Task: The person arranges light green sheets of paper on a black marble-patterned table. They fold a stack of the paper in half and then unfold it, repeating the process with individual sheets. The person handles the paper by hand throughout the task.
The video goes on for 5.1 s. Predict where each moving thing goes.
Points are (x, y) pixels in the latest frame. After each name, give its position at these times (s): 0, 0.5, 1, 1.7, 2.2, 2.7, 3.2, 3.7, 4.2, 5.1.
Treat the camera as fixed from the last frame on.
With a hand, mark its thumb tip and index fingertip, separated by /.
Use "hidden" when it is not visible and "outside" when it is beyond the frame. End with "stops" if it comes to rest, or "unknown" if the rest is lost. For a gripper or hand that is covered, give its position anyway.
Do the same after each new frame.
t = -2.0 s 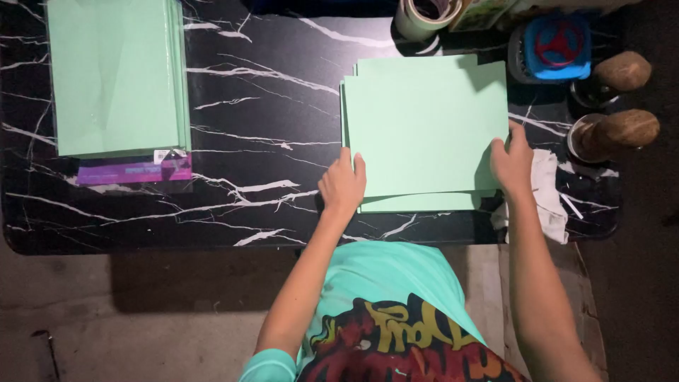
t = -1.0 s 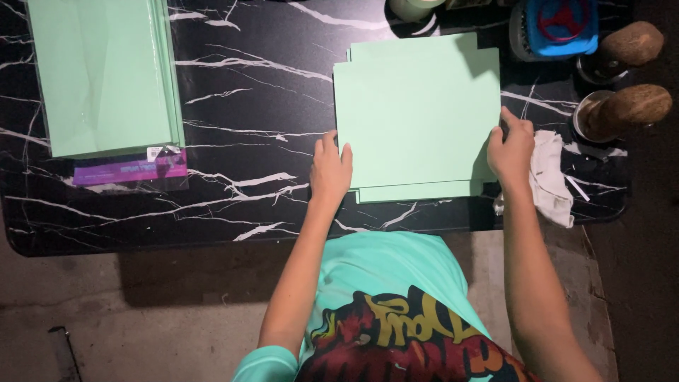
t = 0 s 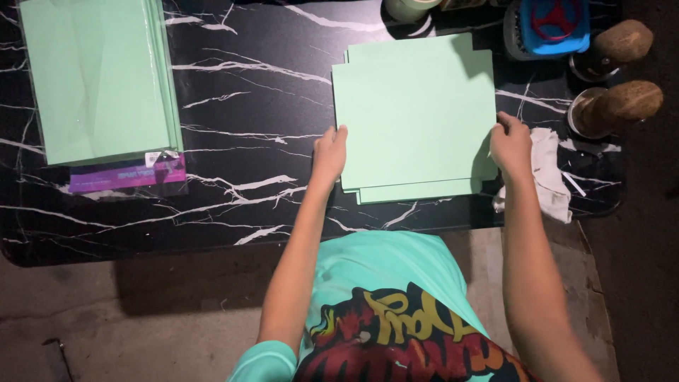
stack of light green paper: (415, 120) (417, 114) (418, 129) (418, 129) (420, 127) (428, 116) (438, 115) (449, 119) stops
left hand: (345, 127)/(336, 132) (345, 118)/(351, 122) (303, 145)/(312, 133) (268, 198)/(282, 199) (356, 162)/(348, 144) (358, 152)/(349, 146) (352, 142)/(352, 135) (403, 191)/(391, 117) (401, 176)/(406, 116) (176, 190)/(175, 189)
right hand: (498, 126)/(497, 114) (500, 137)/(498, 115) (505, 159)/(526, 142) (505, 169)/(527, 153) (501, 143)/(515, 143) (501, 129)/(510, 135) (510, 117)/(512, 113) (461, 67)/(471, 40) (447, 60)/(448, 53) (397, 238)/(418, 234)

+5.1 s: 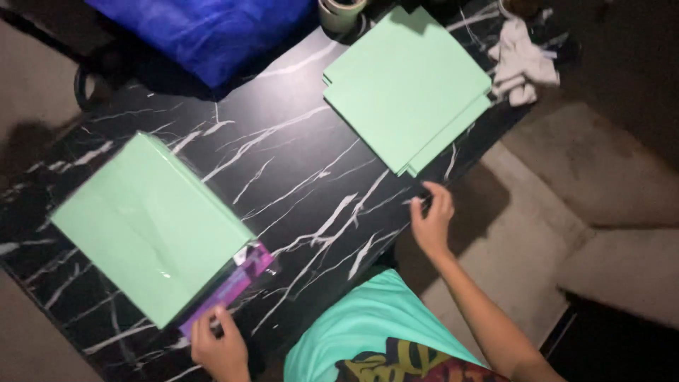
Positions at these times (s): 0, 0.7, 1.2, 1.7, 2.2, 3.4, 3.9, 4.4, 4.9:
bundle of light green sheets: hidden (155, 234) (147, 224) (159, 245) (205, 310) (217, 259) (202, 266) (199, 278) (222, 262)
left hand: (217, 306)/(214, 307) (224, 287)/(193, 271) (206, 291)/(187, 271) (202, 319)/(205, 305) outside (170, 297)/(173, 290) (161, 311)/(159, 298) (151, 324)/(140, 313) (183, 298)/(203, 288)
right hand: (417, 199)/(428, 184) (331, 274)/(332, 246) (338, 265)/(335, 248) (344, 259)/(336, 244) (287, 293)/(269, 277) (274, 210)/(276, 208) (358, 151)/(365, 148) (337, 147)/(343, 138) (270, 225)/(277, 226)

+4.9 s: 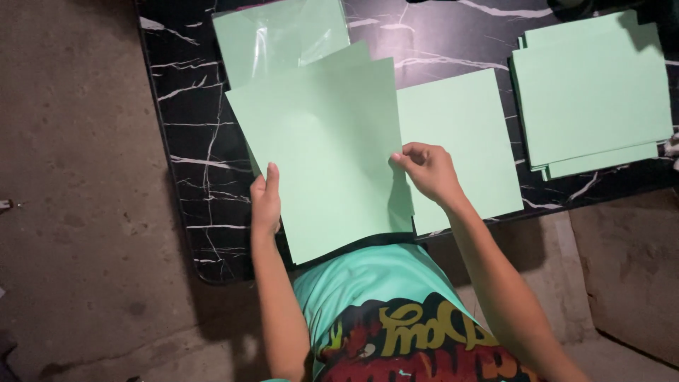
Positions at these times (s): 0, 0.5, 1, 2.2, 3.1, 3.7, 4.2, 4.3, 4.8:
bundle of light green sheets: (318, 159) (318, 163) (302, 158) (288, 156) (272, 159) (398, 141) (445, 154) (445, 152) (441, 170)
light green paper sheet: (327, 159) (445, 151) (448, 144) hidden hidden hidden hidden hidden hidden
left hand: (273, 165)/(287, 170) (269, 170)/(276, 167) (266, 172)/(270, 173) (242, 174)/(246, 174) (220, 188)/(229, 199) (305, 151)/(315, 139) (399, 200)/(386, 186) (408, 200)/(379, 176) (400, 208)/(366, 184)
right hand: (394, 157)/(396, 162) (500, 142)/(504, 137) (442, 135)/(454, 127) (493, 144)/(502, 127) (510, 128)/(517, 121) (427, 159)/(438, 138) (476, 167)/(521, 149) (476, 165)/(523, 147) (475, 179)/(506, 170)

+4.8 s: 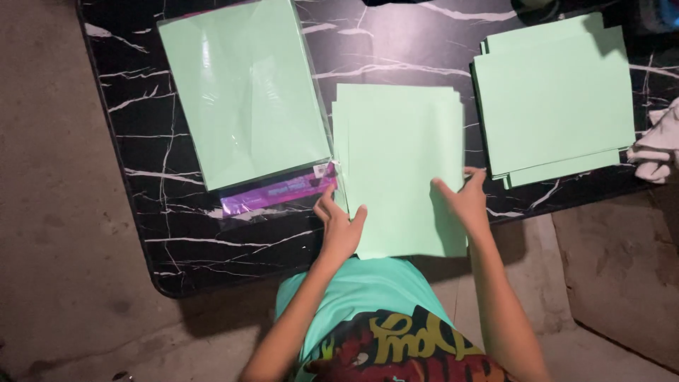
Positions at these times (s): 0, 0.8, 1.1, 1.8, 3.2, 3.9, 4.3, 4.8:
bundle of light green sheets: (403, 170) (468, 160) (538, 126) (463, 126) (428, 151) (427, 136) (421, 156) (406, 157)
light green paper sheet: hidden hidden hidden hidden (261, 98) (432, 271) (417, 176) (411, 161)
left hand: (364, 208)/(330, 185) (393, 198)/(377, 177) (395, 168)/(395, 148) (392, 145)/(379, 108) (261, 182)/(258, 178) (382, 237)/(391, 226) (385, 114)/(384, 117) (308, 142)/(307, 120)
right hand: (437, 178)/(468, 168) (502, 212)/(513, 192) (534, 208)/(549, 183) (465, 157)/(479, 144) (454, 157)/(459, 154) (454, 157)/(459, 152) (483, 140)/(469, 142) (440, 162)/(447, 160)

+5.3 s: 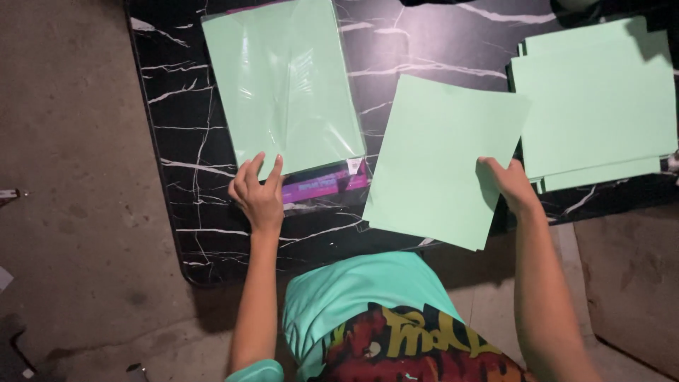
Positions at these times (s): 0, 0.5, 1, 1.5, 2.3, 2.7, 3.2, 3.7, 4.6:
bundle of light green sheets: (443, 161) (446, 161) (451, 159) (467, 105) (442, 156) (451, 152) (452, 152) (455, 146) (456, 87)
light green paper sheet: (284, 90) (288, 103) (353, 258) (444, 203) (442, 156) hidden hidden hidden hidden
light green paper sheet: hidden hidden hidden hidden hidden (287, 81) (290, 89) (290, 93) (429, 191)
left hand: (285, 178)/(280, 160) (279, 189)/(278, 191) (354, 330)/(355, 324) (434, 125)/(427, 120) (302, 191)/(289, 166) (286, 164)/(284, 157) (291, 167)/(288, 159) (290, 167)/(288, 164) (415, 106)/(414, 93)
right hand: (483, 161)/(483, 167) (484, 161)/(486, 164) (484, 159)/(484, 164) (488, 153)/(485, 157) (480, 145)/(489, 147) (485, 145)/(492, 154) (487, 146)/(496, 149) (493, 141)/(499, 147) (483, 149)/(477, 144)

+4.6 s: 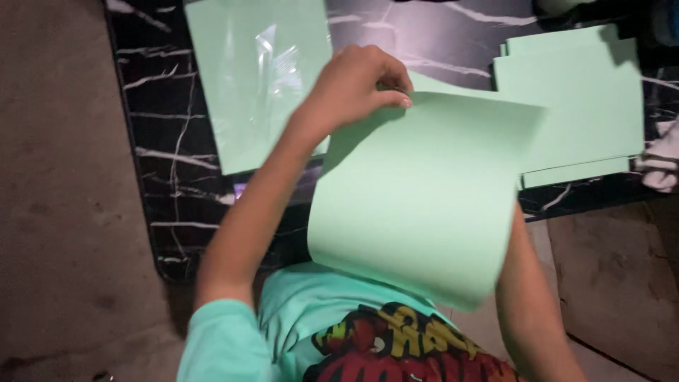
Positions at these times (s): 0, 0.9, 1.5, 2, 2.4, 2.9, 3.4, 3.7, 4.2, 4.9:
bundle of light green sheets: (440, 87) (423, 154) (430, 149) (430, 148) (465, 102) (420, 151) (420, 150) (427, 147) (425, 149) (417, 157)
light green paper sheet: (419, 191) (425, 151) hidden hidden hidden hidden hidden hidden hidden hidden
light green paper sheet: hidden hidden (273, 84) (334, 256) (404, 178) (427, 153) (423, 153) hidden hidden hidden
light green paper sheet: hidden hidden hidden hidden hidden hidden hidden (269, 76) (282, 169) (422, 163)
left hand: (406, 105)/(405, 91) (261, 149)/(255, 131) (260, 173)/(257, 173) (354, 342)/(361, 338) (422, 108)/(424, 100) (407, 79)/(409, 61) (254, 172)/(248, 148) (259, 168)/(261, 159) (298, 264)/(289, 257) (404, 93)/(405, 85)
right hand: (466, 149)/(459, 144) (459, 150)/(465, 157) (465, 148)/(473, 152) (464, 147)/(470, 151) (468, 151)/(464, 145) (456, 151)/(461, 154) (456, 149)/(459, 154) (461, 147)/(467, 151) (455, 147)/(460, 150) (476, 149)/(466, 147)

